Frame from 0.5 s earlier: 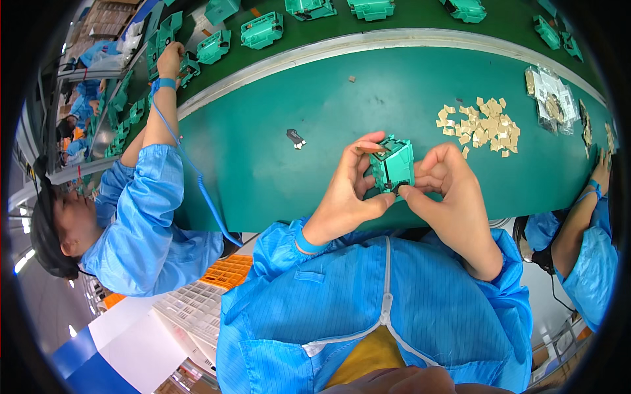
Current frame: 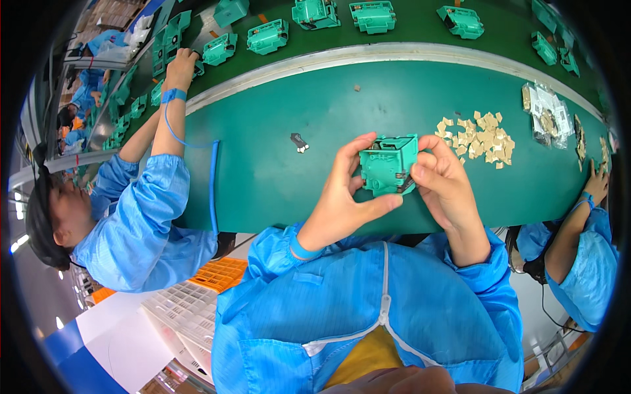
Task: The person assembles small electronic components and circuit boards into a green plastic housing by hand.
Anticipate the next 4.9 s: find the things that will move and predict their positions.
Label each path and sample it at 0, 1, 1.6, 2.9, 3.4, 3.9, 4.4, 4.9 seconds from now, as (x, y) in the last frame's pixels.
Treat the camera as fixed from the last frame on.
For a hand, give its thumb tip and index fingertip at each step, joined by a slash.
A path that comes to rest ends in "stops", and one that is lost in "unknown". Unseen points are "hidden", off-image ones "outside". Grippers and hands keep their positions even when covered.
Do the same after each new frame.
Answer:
green plastic housing: (388, 164) (387, 158) (355, 148) (482, 21) stops
small black flexible circuit with tan backing: (299, 142) (299, 142) (299, 142) (315, 138) (333, 134) (442, 165) (481, 158) (488, 160)
left hand: (395, 203)/(374, 141) (390, 189)/(373, 140) (376, 182)/(337, 127) (310, 151)/(297, 130) (319, 146)/(306, 130) (430, 156)/(428, 136) (467, 161)/(469, 154) (470, 164)/(478, 158)
right hand: (410, 169)/(413, 147) (412, 181)/(407, 133) (388, 131)/(377, 112) (335, 142)/(329, 128) (345, 128)/(346, 123) (439, 178)/(442, 164) (472, 163)/(472, 157) (481, 167)/(484, 162)

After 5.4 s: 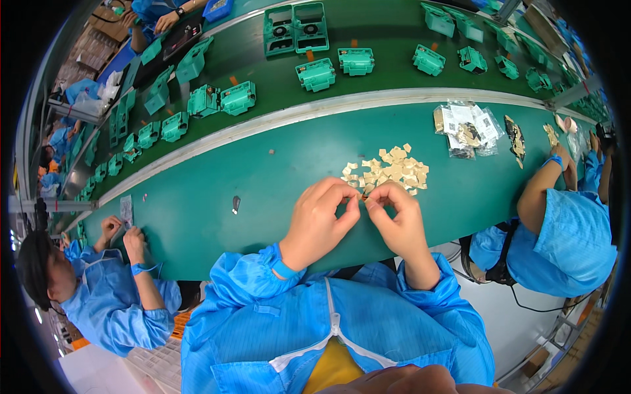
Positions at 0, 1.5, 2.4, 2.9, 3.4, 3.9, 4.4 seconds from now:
small black flexible circuit with tan backing: (363, 196) (381, 187) (384, 179) (386, 178) (391, 175) (409, 169) (409, 169)
left hand: (351, 201)/(353, 195) (370, 191)/(367, 185) (377, 186)/(378, 181) (382, 185)/(381, 181) (384, 181)/(384, 179) (376, 178)/(378, 173) (379, 178)/(378, 175)
right hand: (368, 205)/(370, 201) (387, 192)/(388, 191) (390, 185)/(391, 182) (395, 182)/(395, 179) (401, 177)/(400, 174) (410, 174)/(408, 170) (415, 171)/(413, 165)

